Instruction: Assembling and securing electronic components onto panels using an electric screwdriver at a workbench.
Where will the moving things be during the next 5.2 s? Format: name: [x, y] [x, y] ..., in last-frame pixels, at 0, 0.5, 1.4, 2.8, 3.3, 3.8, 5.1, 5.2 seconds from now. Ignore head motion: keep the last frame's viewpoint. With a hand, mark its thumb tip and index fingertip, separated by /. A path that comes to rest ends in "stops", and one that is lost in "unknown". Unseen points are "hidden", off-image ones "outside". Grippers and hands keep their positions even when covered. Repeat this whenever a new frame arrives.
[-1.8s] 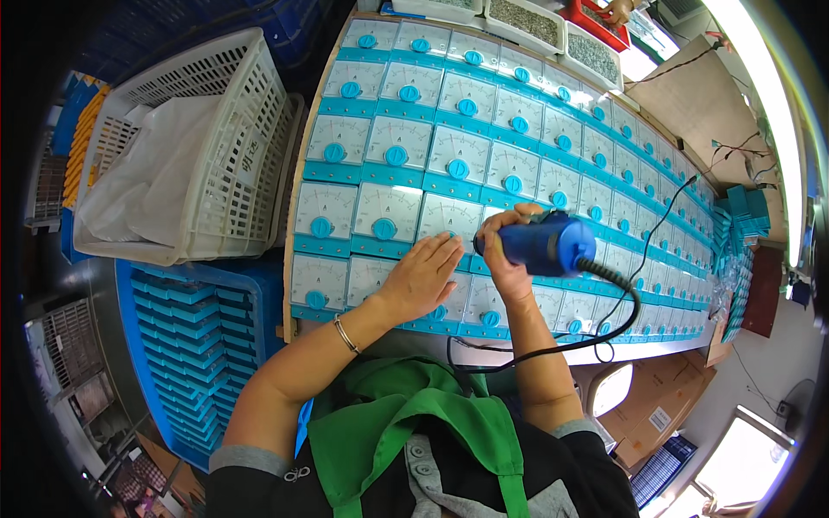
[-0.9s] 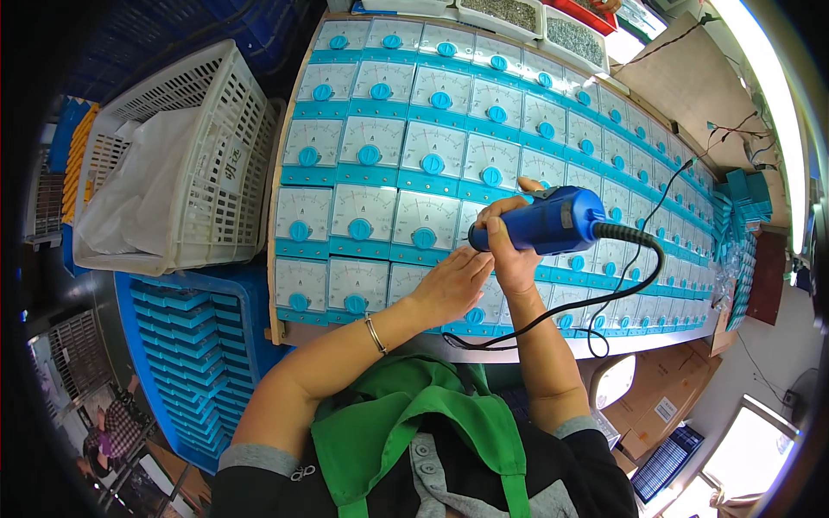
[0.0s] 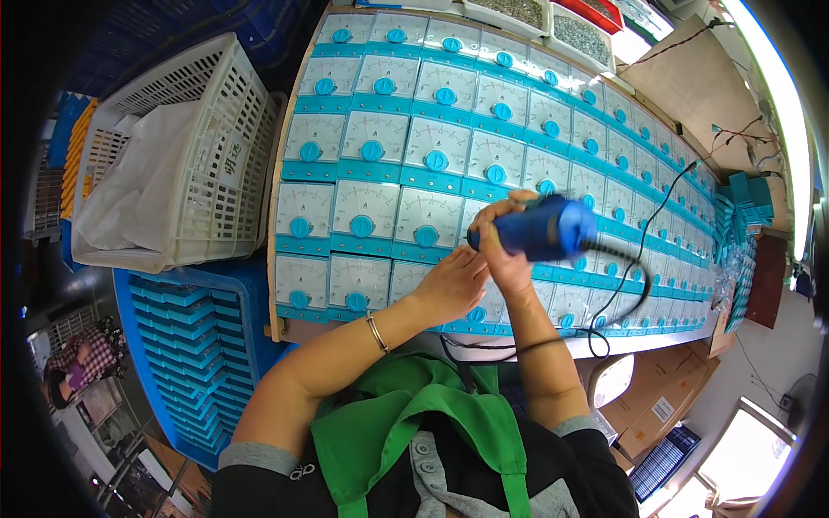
blue corded electric screwdriver: [535, 232] [593, 239] [592, 236] [593, 234] [635, 253] [628, 254] [616, 277] [625, 252]
left hand: [478, 294]/[489, 262] [475, 292]/[492, 260] [489, 289]/[502, 255] [525, 299]/[540, 272] [526, 299]/[543, 269] [522, 300]/[543, 271] [549, 305]/[565, 282] [551, 306]/[568, 281]
right hand: [478, 226]/[506, 188] [553, 227]/[586, 198] [568, 233]/[583, 208] [551, 229]/[580, 196] [602, 238]/[629, 215] [598, 240]/[624, 218] [591, 263]/[597, 241] [590, 245]/[609, 223]

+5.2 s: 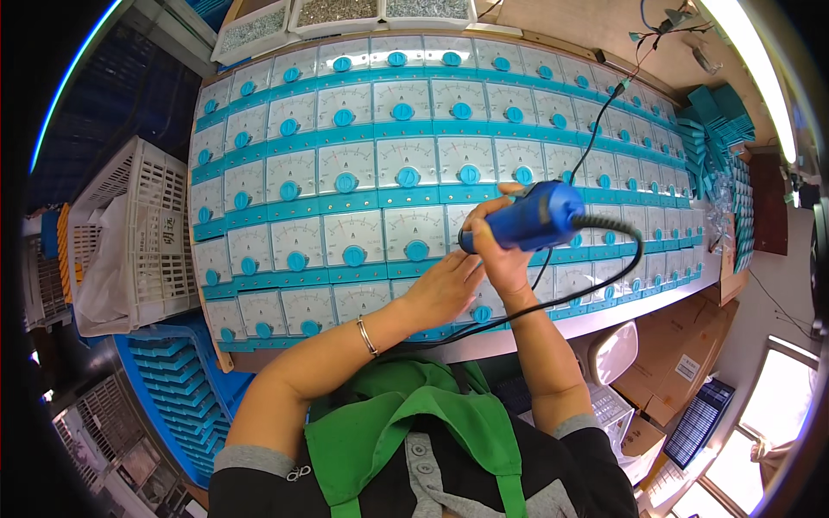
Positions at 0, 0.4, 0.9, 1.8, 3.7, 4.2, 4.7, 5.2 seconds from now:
blue corded electric screwdriver: [525, 221] [579, 222] [579, 228] [578, 249] [617, 223] [635, 222] [615, 228] [660, 226]
right hand: [471, 225]/[493, 193] [535, 213]/[563, 182] [527, 223]/[553, 192] [522, 234]/[554, 210] [575, 219]/[596, 195] [598, 214]/[618, 191] [575, 227]/[594, 199] [637, 215]/[651, 198]

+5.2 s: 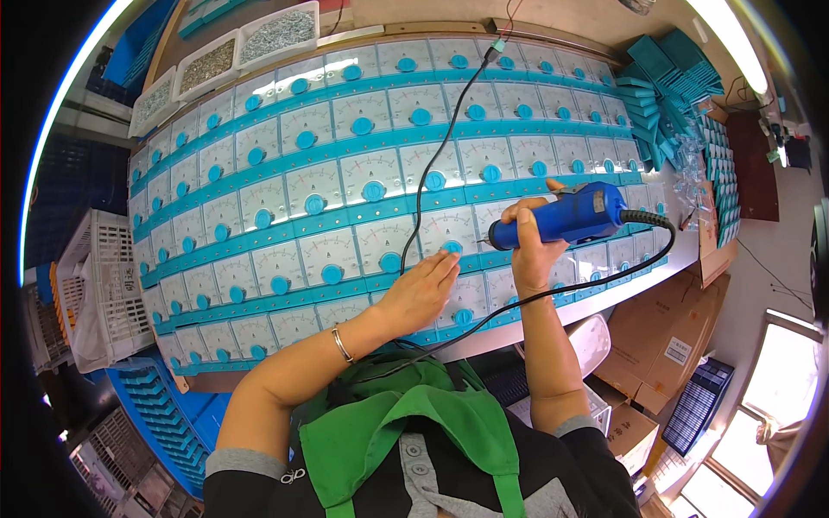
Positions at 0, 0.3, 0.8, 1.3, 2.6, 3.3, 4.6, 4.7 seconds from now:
blue corded electric screwdriver: [560, 219] [554, 221] [556, 220] [550, 234] [586, 215] [598, 208] [587, 217] [583, 227]
right hand: [518, 211]/[546, 184] [511, 211]/[544, 183] [510, 213]/[535, 190] [493, 229]/[519, 200] [540, 213]/[565, 181] [558, 206]/[577, 180] [540, 222]/[552, 196] [559, 214]/[554, 197]

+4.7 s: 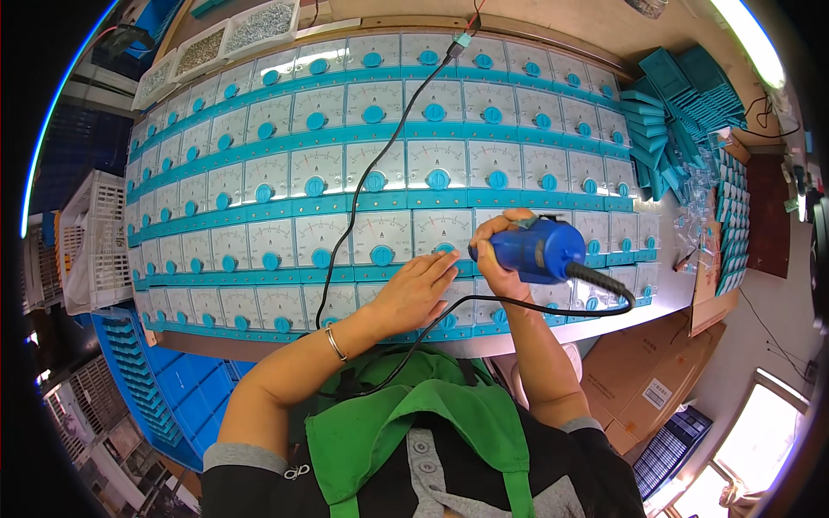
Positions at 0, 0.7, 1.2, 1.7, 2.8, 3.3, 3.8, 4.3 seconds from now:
blue corded electric screwdriver: [532, 250] [550, 227] [602, 230] [593, 240] [592, 248] [639, 245] stops
left hand: [439, 304]/[454, 272] [489, 291]/[501, 273] [485, 296]/[501, 266] [481, 298]/[499, 266] [525, 296]/[538, 274] [523, 293]/[542, 266] [530, 288]/[547, 263] [565, 285]/[580, 264]
right hand: [502, 232]/[504, 213] [495, 228]/[517, 200] [557, 219]/[572, 204] [543, 234]/[556, 218] [541, 243]/[552, 228] [607, 229]/[619, 218] stops

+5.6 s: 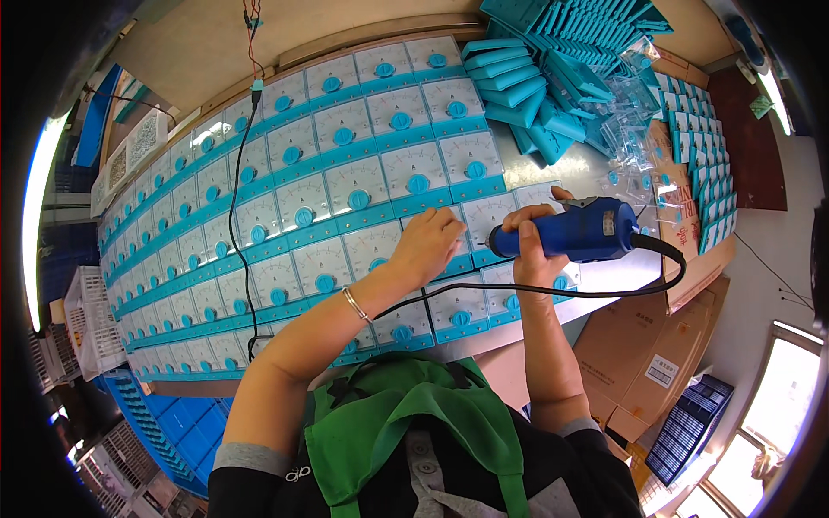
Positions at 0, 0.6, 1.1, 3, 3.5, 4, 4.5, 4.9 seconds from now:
blue corded electric screwdriver: [566, 233] [577, 244] [562, 236] [535, 219] [550, 221] [585, 216] [596, 214] [598, 216]
left hand: [455, 246]/[462, 232] [458, 243]/[461, 242] [439, 272]/[456, 251] [445, 280]/[459, 254] [487, 285]/[500, 261] stops
right hand: [519, 221]/[553, 187] [528, 233]/[548, 205] [507, 234]/[515, 221] [478, 223]/[486, 207] [497, 219]/[508, 198] [542, 205]/[569, 176] [559, 201]/[587, 179] [559, 202]/[580, 184]

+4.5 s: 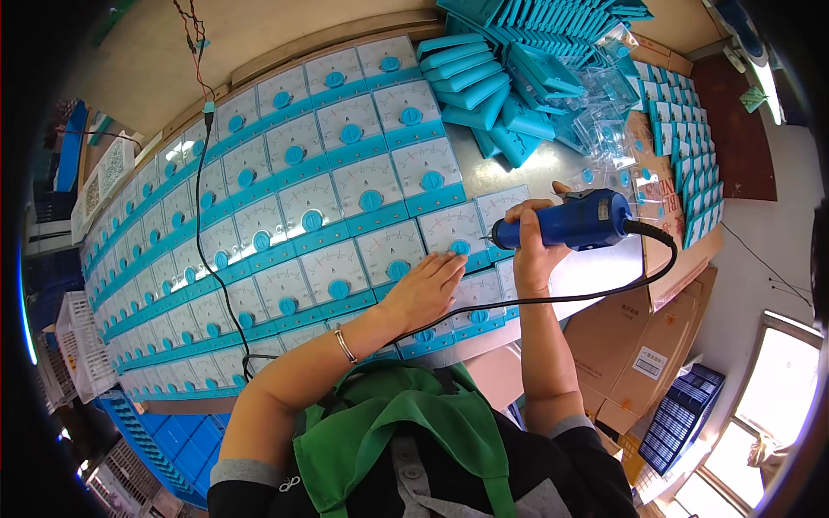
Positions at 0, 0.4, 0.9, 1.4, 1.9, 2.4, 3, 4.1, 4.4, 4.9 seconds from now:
blue corded electric screwdriver: [565, 223] [566, 225] [563, 170] [524, 132] [525, 130] [471, 128] [469, 133] [449, 136] stops
right hand: [522, 211]/[555, 184] [522, 213]/[547, 191] [514, 155]/[546, 132] [473, 129]/[506, 101] [473, 129]/[505, 103] [418, 137]/[440, 109] [411, 147]/[441, 110] [397, 149]/[419, 117] [406, 144]/[435, 104] [402, 145]/[430, 111]

